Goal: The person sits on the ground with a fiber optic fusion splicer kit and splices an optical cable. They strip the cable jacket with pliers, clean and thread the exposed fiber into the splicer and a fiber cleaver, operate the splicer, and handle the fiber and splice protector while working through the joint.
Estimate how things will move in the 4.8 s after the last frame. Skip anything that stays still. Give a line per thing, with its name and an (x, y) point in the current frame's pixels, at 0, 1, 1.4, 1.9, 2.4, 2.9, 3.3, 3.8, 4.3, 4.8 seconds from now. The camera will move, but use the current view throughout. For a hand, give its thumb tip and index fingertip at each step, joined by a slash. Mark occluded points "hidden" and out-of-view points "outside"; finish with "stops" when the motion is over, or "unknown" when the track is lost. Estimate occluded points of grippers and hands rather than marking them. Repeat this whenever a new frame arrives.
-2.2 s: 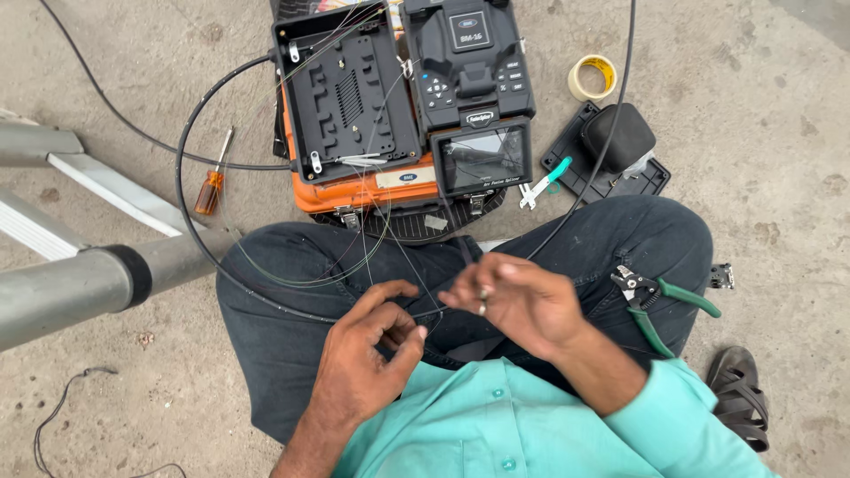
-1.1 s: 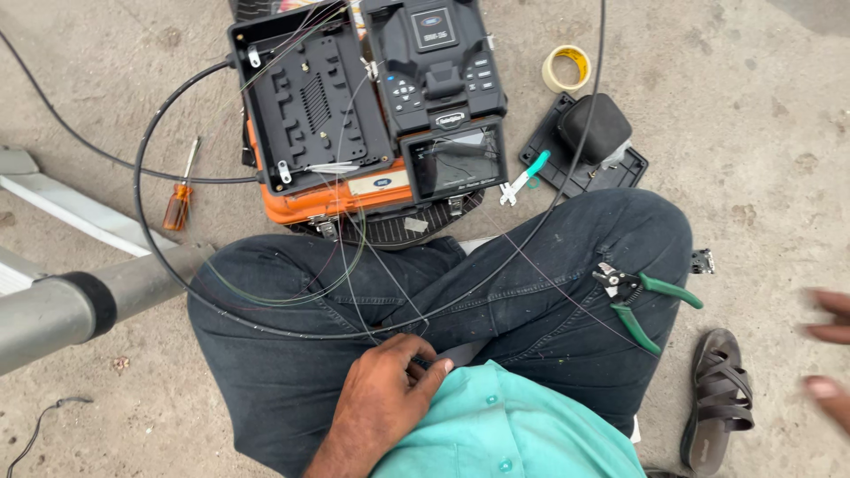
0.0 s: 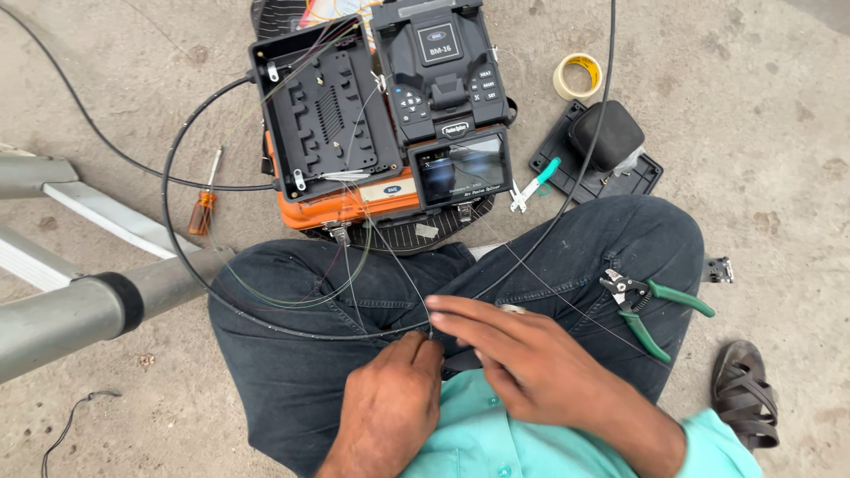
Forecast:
clear splice protector sleeve: hidden hidden hidden (391, 220) (386, 210) (362, 101) (386, 83) (395, 87) stops
thin spliced optical fiber: (409, 281) (398, 273) (395, 268) (415, 267) (416, 258) (370, 78) (392, 79) (401, 87) (407, 88) (411, 88)
black splicer wind cover: (441, 53) (441, 53) (441, 53) (441, 53) (441, 53) (441, 53) (441, 53) (441, 53) (443, 85) (459, 118)
left hand: (434, 368)/(431, 359) (436, 349)/(430, 318) (350, 217)/(350, 197) (402, 236)/(369, 168) (387, 217)/(270, 171) (362, 118)/(359, 114) (375, 88)/(381, 78) (387, 90)/(389, 80) (377, 98)/(389, 84) (382, 98)/(394, 86)
right hand: (489, 365)/(443, 319) (446, 358)/(436, 335) (439, 338)/(427, 309) (431, 293)/(417, 291) (429, 295)/(421, 293) (443, 347)/(439, 338) (421, 358)/(417, 335) (454, 103)/(457, 18) (475, 118)/(467, 58) (481, 103)/(469, 40)

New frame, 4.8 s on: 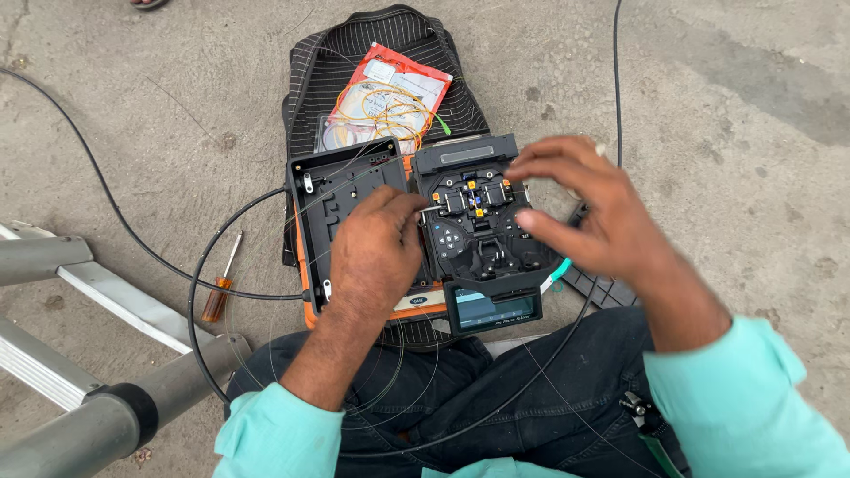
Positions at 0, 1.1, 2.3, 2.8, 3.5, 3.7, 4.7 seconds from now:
clear splice protector sleeve: (430, 208) hidden (427, 211) (427, 207) (428, 204) (433, 205) (453, 203)
thin spliced optical fiber: (441, 206) hidden (451, 205) (454, 204) (457, 202) (459, 202) (420, 207)
left hand: (413, 214)/(424, 203) (416, 231)/(427, 209) (405, 218)/(413, 206) (408, 215)/(417, 201) (412, 213)/(417, 198) (414, 214)/(419, 200) (394, 213)/(391, 205)
right hand: (514, 239)/(505, 182) (464, 209)/(458, 194) (493, 220)/(493, 205) (497, 215)/(501, 205) (499, 213)/(505, 207) (496, 214)/(502, 200) (472, 209)/(484, 201)

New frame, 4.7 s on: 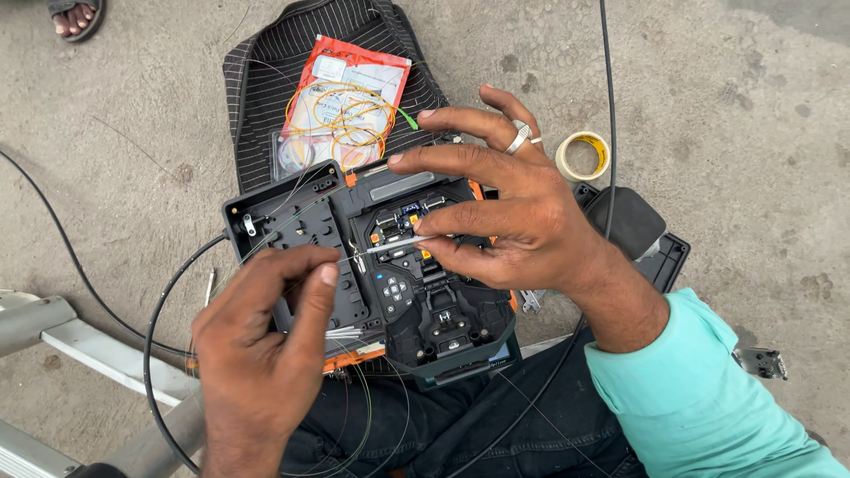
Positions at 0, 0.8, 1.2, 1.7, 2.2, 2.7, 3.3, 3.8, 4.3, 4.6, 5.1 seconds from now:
clear splice protector sleeve: (396, 244) (405, 239) (405, 248) (411, 254) (414, 254) (419, 254) (417, 248) (424, 207) (425, 201) (427, 200) (412, 188)
thin spliced optical fiber: (356, 256) (336, 259) (367, 262) (383, 265) (378, 271) (376, 273) (388, 259) (383, 222) (381, 216) (383, 217) (368, 203)
left hand: (326, 269)/(322, 259) (275, 282)/(272, 272) (322, 302)/(296, 239) (369, 281)/(362, 264) (356, 290)/(353, 270) (386, 298)/(365, 246) (383, 274)/(377, 252) (358, 233)/(361, 192) (350, 214)/(344, 183) (363, 237)/(367, 229) (344, 213)/(347, 220)
right hand: (423, 245)/(431, 239) (429, 240)/(434, 232) (437, 244)/(438, 234) (443, 246)/(446, 238) (442, 246)/(446, 238) (442, 247)/(446, 238) (450, 253)/(447, 216) (460, 203)/(460, 185) (462, 196)/(461, 180) (462, 194)/(462, 177) (472, 171)/(475, 158)

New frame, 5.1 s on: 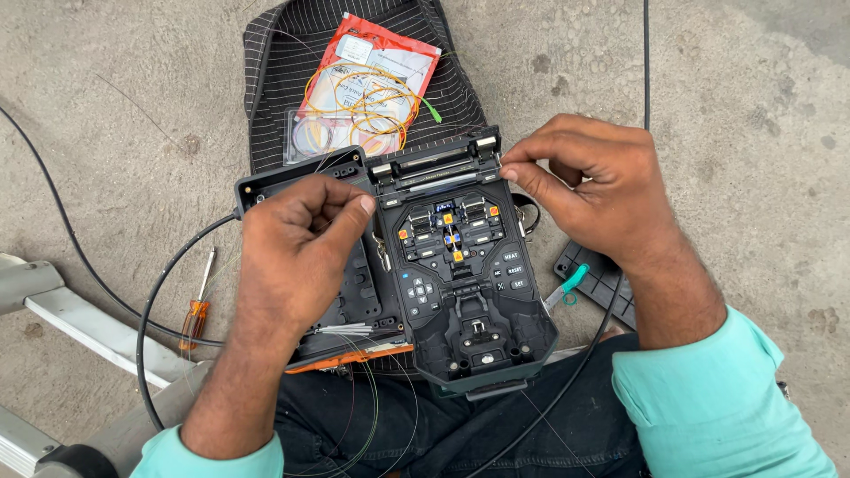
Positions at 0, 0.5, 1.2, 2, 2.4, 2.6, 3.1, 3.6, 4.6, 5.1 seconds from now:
thin spliced optical fiber: (392, 195) (392, 192) (374, 199) (317, 205) (317, 205) (317, 205) (317, 205) hidden hidden hidden
thin loose-ended optical fiber: hidden hidden hidden hidden hidden hidden hidden (587, 435) (575, 419) (565, 407)
left hand: (365, 203)/(367, 210) (366, 202)/(366, 208) (362, 205)/(364, 208) (351, 292)/(341, 225) (145, 344)/(138, 286) (213, 324)/(179, 282) (347, 431)/(333, 398) (399, 296)/(397, 293) outside outside
right hand: (506, 172)/(512, 159) (510, 165)/(515, 158) (515, 166)/(516, 157) (578, 141)/(562, 108) (568, 137)/(566, 110) (579, 138)/(584, 101) (716, 308)/(729, 276) outside/(753, 475) outside outside

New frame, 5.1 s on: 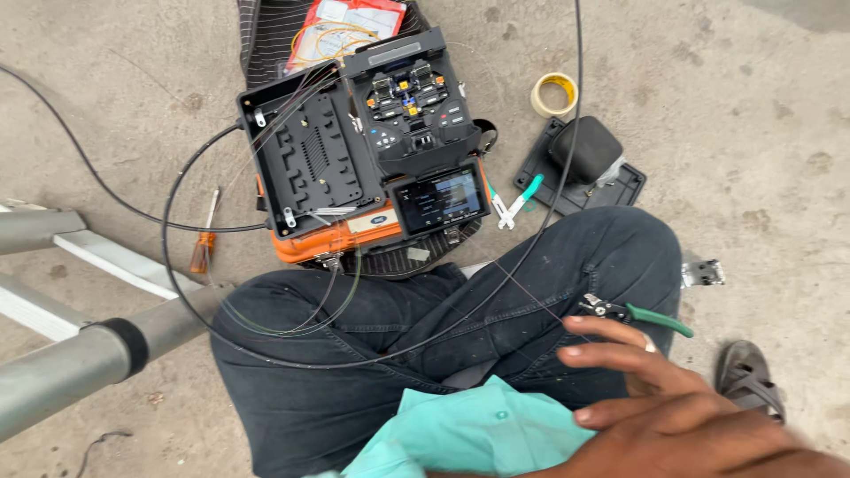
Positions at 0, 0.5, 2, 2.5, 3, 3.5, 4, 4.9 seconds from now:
green-handled fiber stripping pliers: (618, 316) (618, 316) (618, 316) (618, 316) (616, 320) (624, 363) (610, 361) (610, 372)
thin loose-ended optical fiber: (531, 295) (519, 292) (556, 328) (537, 350) (515, 346) (512, 373) (520, 380) (515, 385)
left hand: outside/(785, 471) (588, 394)/(616, 377) (555, 393)/(550, 300) (540, 351)/(542, 346) (522, 347)/(526, 349) (529, 371)/(523, 368) (526, 380)/(521, 379) (525, 386)/(517, 385)
right hand: (688, 427)/(592, 417) outside (656, 339)/(632, 329) (741, 329)/(719, 314) (614, 347)/(615, 290) (600, 388)/(578, 363) (587, 387)/(562, 358) (568, 375)/(577, 372)

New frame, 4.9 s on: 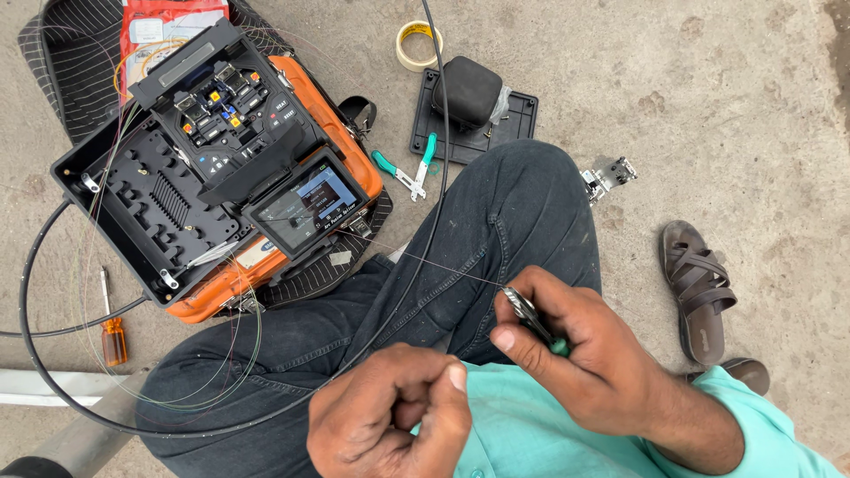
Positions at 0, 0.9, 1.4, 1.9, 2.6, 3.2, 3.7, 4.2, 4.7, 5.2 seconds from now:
green-handled fiber stripping pliers: (535, 321) (540, 218) (540, 225) stops
silver fiber cleaver: (607, 178) (607, 178) (607, 178) (607, 178) (607, 178) (675, 173) (493, 316) (474, 328) (478, 331) (479, 334)
thin loose-ended optical fiber: (471, 356) (468, 370) (501, 354) (513, 325) (445, 335) (439, 298) (473, 358) (468, 358) (472, 359) (446, 364)
left hand: (457, 369)/(446, 373) (457, 375)/(448, 375) (482, 365)/(478, 361) (491, 335)/(485, 339) (425, 341)/(419, 333) (421, 331)/(413, 319) (462, 381)/(460, 360) (459, 387)/(449, 369) (457, 386)/(450, 372) (457, 385)/(428, 356)
right hand: (501, 337)/(511, 329) (508, 229)/(530, 179) (527, 352)/(524, 335) (532, 306)/(533, 300) (558, 204)/(612, 183) (636, 201)/(670, 145) (512, 366)/(486, 245) (502, 381)/(485, 256) (506, 376)/(484, 264) (499, 348)/(480, 273)

